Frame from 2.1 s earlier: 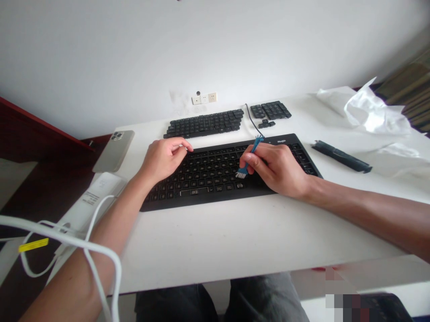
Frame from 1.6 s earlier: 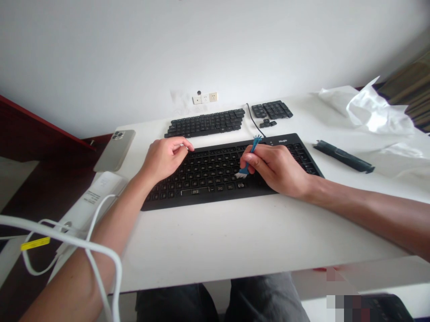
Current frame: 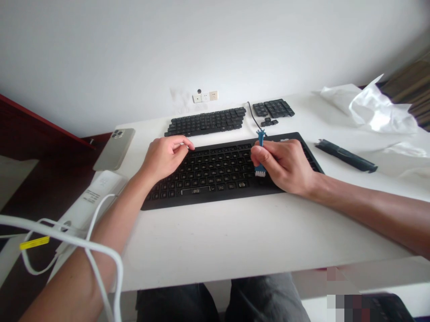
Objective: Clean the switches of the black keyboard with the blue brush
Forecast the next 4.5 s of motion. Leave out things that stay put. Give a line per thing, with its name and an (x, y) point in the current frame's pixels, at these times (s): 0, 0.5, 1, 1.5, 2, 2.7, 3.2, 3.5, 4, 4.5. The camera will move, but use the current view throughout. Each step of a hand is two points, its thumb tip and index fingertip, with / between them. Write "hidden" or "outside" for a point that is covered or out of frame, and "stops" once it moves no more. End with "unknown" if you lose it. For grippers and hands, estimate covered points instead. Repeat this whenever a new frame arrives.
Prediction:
right hand: (250, 148)/(259, 168) (249, 147)/(261, 167) (250, 146)/(258, 166) (249, 146)/(260, 166) (249, 147)/(256, 165) (249, 146)/(258, 164) (248, 150)/(254, 167) (251, 153)/(249, 167) (259, 147)/(248, 161) (254, 148)/(255, 168)

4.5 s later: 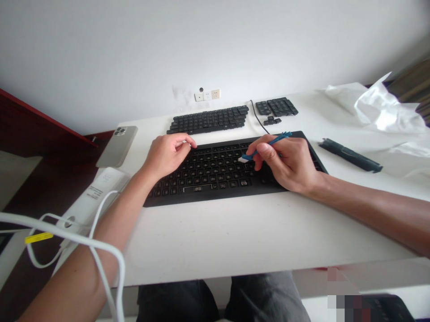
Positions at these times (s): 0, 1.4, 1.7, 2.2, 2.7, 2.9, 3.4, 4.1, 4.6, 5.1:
small blue cleaning brush: (265, 147) (263, 150) (270, 148) (255, 161) (252, 171) (251, 172) (260, 160) (268, 143) (263, 147) (252, 171)
right hand: (257, 146)/(257, 167) (255, 148)/(250, 163) (264, 144)/(256, 162) (248, 166)/(244, 174) (244, 179)/(238, 180) (246, 182)/(240, 183) (250, 168)/(241, 166) (258, 147)/(257, 148) (253, 154)/(246, 151) (250, 176)/(239, 177)

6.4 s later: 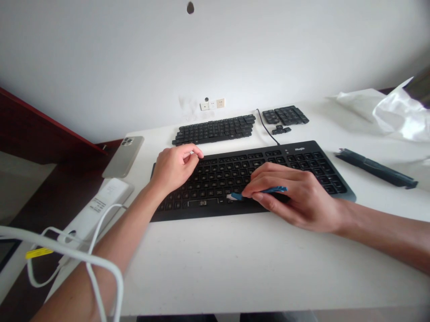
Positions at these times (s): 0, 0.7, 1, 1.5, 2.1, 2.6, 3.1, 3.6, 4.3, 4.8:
small blue cleaning brush: (257, 192) (256, 195) (266, 180) (259, 189) (259, 190) (260, 184) (261, 181) (257, 176) (252, 180) (247, 116)
right hand: (256, 196)/(245, 198) (255, 197)/(243, 198) (263, 183)/(252, 187) (258, 196)/(246, 195) (258, 196)/(245, 197) (258, 187)/(245, 189) (259, 184)/(245, 187) (257, 181)/(242, 177) (252, 182)/(237, 178) (245, 113)/(242, 134)

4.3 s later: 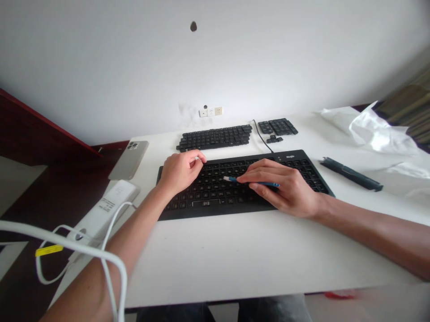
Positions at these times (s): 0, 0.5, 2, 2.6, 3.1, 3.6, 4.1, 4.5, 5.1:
small blue cleaning brush: (251, 182) (248, 129) (238, 169) (234, 170) (230, 174) (226, 180) (228, 169) (227, 177) (223, 180)
right hand: (251, 183)/(239, 180) (246, 127)/(243, 143) (231, 151)/(237, 179) (224, 161)/(233, 180) (221, 166)/(230, 183) (219, 174)/(224, 188) (223, 165)/(222, 178) (218, 169)/(222, 186) (215, 176)/(218, 190)

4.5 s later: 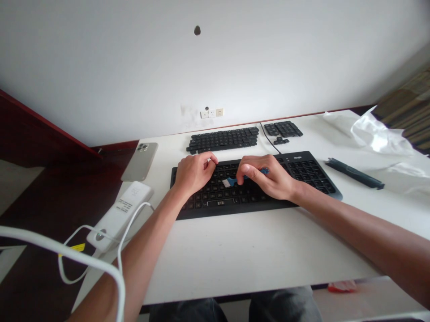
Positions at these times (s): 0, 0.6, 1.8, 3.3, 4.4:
small blue cleaning brush: (245, 177) (241, 180) (236, 185) (233, 187) (237, 192)
right hand: (238, 170)/(238, 186) (235, 177)/(235, 190) (232, 186)/(231, 194) (229, 192)/(227, 193) (231, 193)/(235, 203)

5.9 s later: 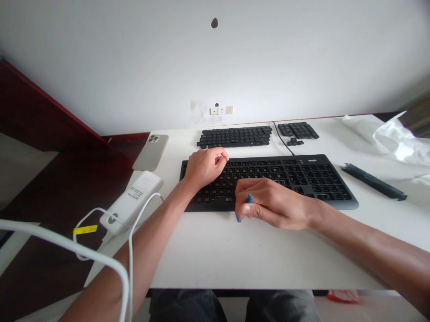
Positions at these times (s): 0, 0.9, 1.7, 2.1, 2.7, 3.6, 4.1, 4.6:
small blue cleaning brush: (244, 208) (254, 196) (255, 202) (254, 196) (267, 194) (266, 185) (253, 191) (235, 197)
right hand: (242, 213)/(239, 223) (248, 195)/(253, 210) (247, 201)/(252, 216) (248, 193)/(254, 208) (252, 190)/(267, 206) (262, 179)/(265, 197) (254, 188)/(248, 203) (238, 199)/(226, 206)

